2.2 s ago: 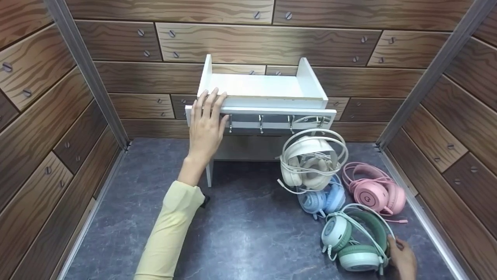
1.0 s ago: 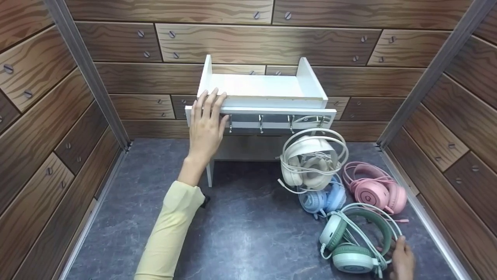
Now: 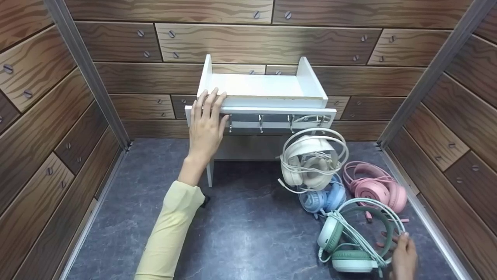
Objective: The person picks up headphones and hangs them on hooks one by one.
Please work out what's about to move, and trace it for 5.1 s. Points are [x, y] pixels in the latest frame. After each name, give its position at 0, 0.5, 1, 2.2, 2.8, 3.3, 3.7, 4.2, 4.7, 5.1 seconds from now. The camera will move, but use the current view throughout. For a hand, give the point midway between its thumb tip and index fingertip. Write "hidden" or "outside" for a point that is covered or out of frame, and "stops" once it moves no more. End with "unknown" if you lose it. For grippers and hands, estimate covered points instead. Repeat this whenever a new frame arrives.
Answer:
mint green headphones: [359, 236] [356, 237] [351, 235] [342, 231] [340, 227] [337, 224] [334, 223] [330, 222] [324, 220] [321, 219]
right hand: [401, 232] [403, 229] [393, 220] [383, 210] [381, 207] [379, 205] [376, 203] [370, 202] [364, 199] [360, 197]

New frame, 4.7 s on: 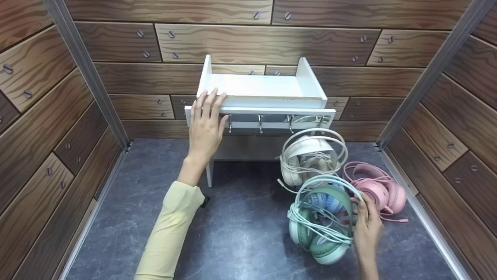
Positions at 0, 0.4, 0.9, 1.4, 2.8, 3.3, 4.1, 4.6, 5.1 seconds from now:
mint green headphones: [324, 220] [320, 219] [318, 218] [316, 216] [311, 210] [310, 208] [309, 206] [307, 204] [306, 201]
right hand: [363, 199] [359, 198] [357, 196] [355, 194] [349, 187] [349, 185] [347, 183] [344, 180] [342, 177]

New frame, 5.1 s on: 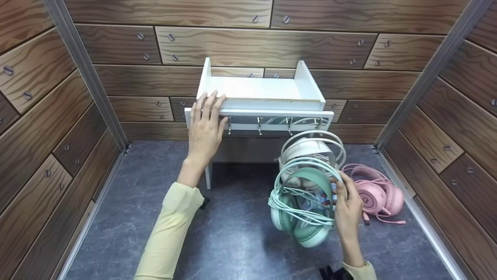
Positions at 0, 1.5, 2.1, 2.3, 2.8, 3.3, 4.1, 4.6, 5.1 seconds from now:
mint green headphones: [304, 202] [301, 193] [301, 189] [301, 188] [299, 186] [297, 183] [293, 178] stops
right hand: [341, 179] [339, 168] [339, 164] [339, 163] [338, 160] [336, 157] [331, 154] [329, 152] [327, 152]

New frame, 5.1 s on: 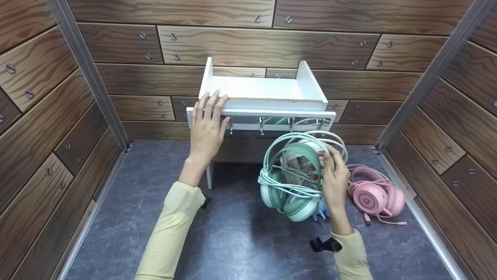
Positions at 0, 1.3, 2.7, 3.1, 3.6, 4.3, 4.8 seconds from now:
mint green headphones: [293, 177] [289, 175] [286, 171] stops
right hand: [329, 152] [326, 152] [322, 157] [320, 157] [321, 160] [355, 168] [352, 178]

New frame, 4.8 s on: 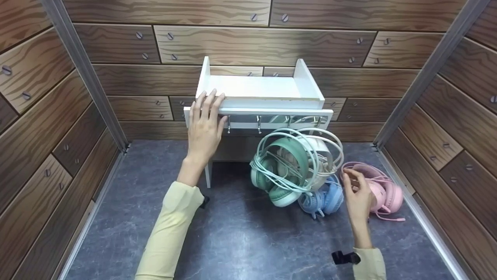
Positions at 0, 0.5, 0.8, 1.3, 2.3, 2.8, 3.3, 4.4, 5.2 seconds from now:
light blue headphones: [321, 198] [321, 198] [321, 198] [320, 197] [320, 197] [320, 199] [320, 201] [320, 207] [320, 209]
right hand: [350, 175] [344, 183] [340, 186] [338, 191] [337, 193] [338, 196] [338, 199] [339, 206] [339, 208]

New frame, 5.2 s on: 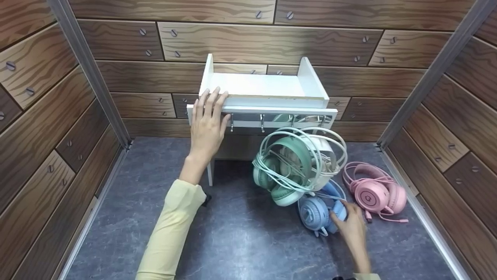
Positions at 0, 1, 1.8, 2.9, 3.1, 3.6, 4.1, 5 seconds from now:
light blue headphones: [322, 209] [321, 215] [320, 219] [321, 220] [321, 220] [322, 220] [325, 223] [328, 227]
right hand: [342, 208] [341, 214] [340, 219] [354, 203] [350, 204] [347, 203] [356, 211] [364, 217]

